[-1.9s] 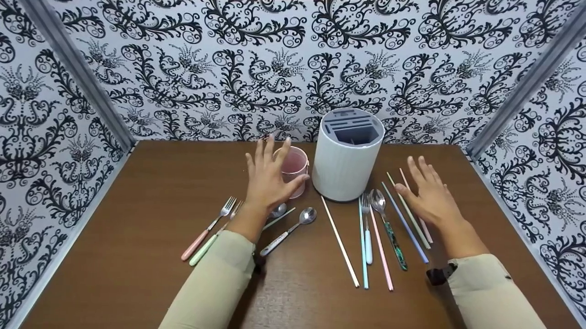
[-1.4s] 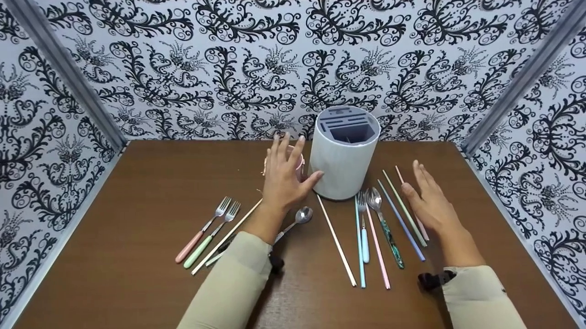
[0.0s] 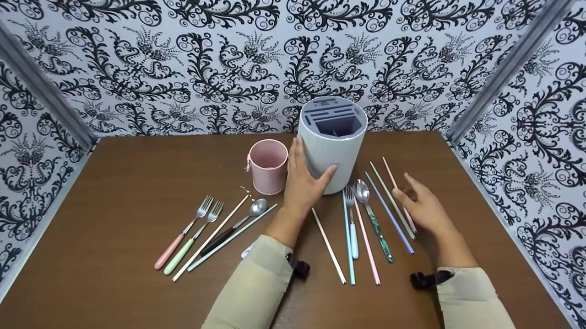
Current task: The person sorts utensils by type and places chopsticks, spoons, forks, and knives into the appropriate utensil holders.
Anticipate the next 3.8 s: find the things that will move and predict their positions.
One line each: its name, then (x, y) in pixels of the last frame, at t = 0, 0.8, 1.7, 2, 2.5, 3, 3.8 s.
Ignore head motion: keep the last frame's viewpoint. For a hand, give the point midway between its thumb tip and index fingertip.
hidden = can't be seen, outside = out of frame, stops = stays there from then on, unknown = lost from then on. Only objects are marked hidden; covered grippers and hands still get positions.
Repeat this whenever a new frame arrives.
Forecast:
pink chopstick: (399, 195) (399, 195) (402, 195) (402, 194) (402, 188) (405, 181) (413, 174)
right hand: (403, 183) (405, 200) (407, 207) (408, 206) (407, 202) (406, 199) (408, 190)

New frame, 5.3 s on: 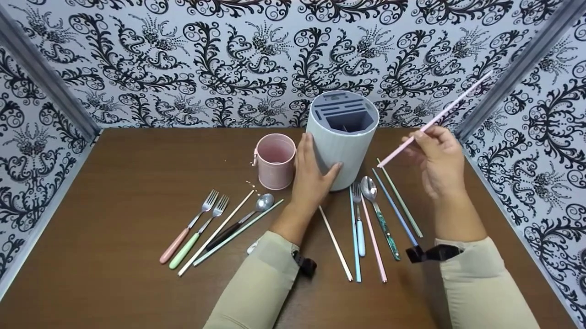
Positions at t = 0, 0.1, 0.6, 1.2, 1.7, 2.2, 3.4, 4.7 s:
pink chopstick: (436, 119) (437, 113) (444, 86) (421, 83) (400, 92) (391, 93) (371, 108) (371, 108)
right hand: (420, 133) (419, 127) (421, 101) (400, 97) (386, 104) (381, 105) (380, 106) (391, 129)

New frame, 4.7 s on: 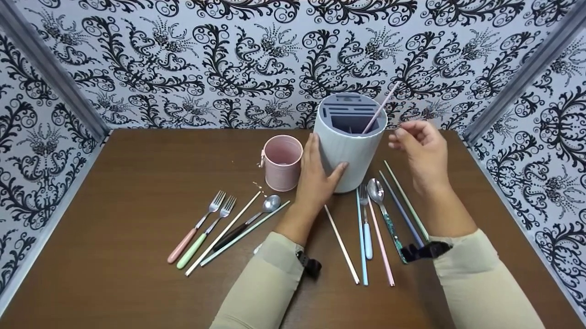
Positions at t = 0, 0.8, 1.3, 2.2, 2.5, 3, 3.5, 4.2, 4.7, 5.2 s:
right hand: (399, 131) (414, 164) (411, 174) (408, 180) (410, 183) (410, 195) (409, 203) (409, 209) stops

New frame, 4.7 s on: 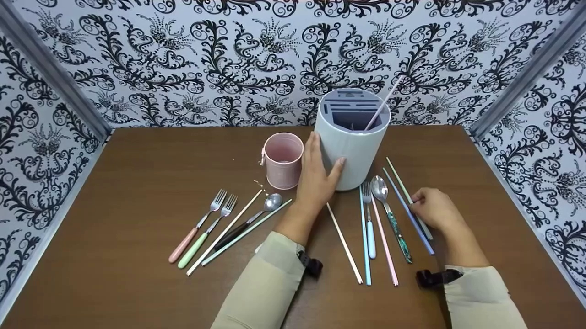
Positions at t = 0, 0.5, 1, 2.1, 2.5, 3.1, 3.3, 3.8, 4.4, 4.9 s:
pale green chopstick: (410, 198) (410, 196) (411, 192) (423, 167) (428, 164) (426, 157) (423, 152) (428, 127) (440, 88) (439, 79)
right hand: (413, 207) (415, 206) (416, 203) (425, 181) (425, 178) (418, 171) (414, 166) (419, 141) (425, 102) (421, 91)

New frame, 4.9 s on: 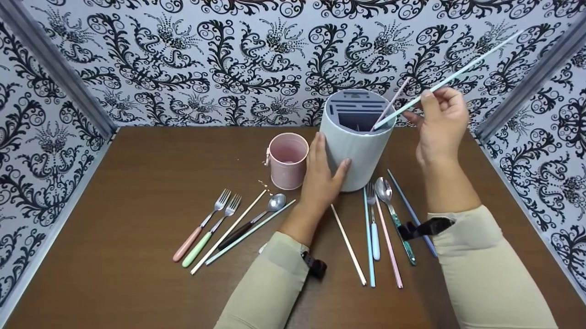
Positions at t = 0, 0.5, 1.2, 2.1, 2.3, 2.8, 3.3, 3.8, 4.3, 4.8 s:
pale green chopstick: (447, 80) (430, 87) (417, 92) (390, 107) stops
right hand: (428, 92) (411, 99) (402, 107) (400, 108) (400, 109) (405, 116) (402, 129) (405, 148) (407, 163) (403, 171)

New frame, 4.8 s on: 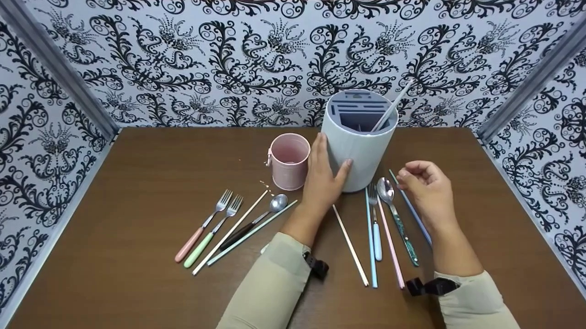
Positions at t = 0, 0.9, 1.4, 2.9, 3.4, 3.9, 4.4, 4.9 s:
periwinkle blue chopstick: (413, 212) (413, 212) (413, 212) (414, 213) (415, 213) (415, 211) (417, 201) (418, 190)
right hand: (405, 172) (409, 183) (410, 197) (411, 210) (412, 211) (413, 208) (416, 199) (420, 187)

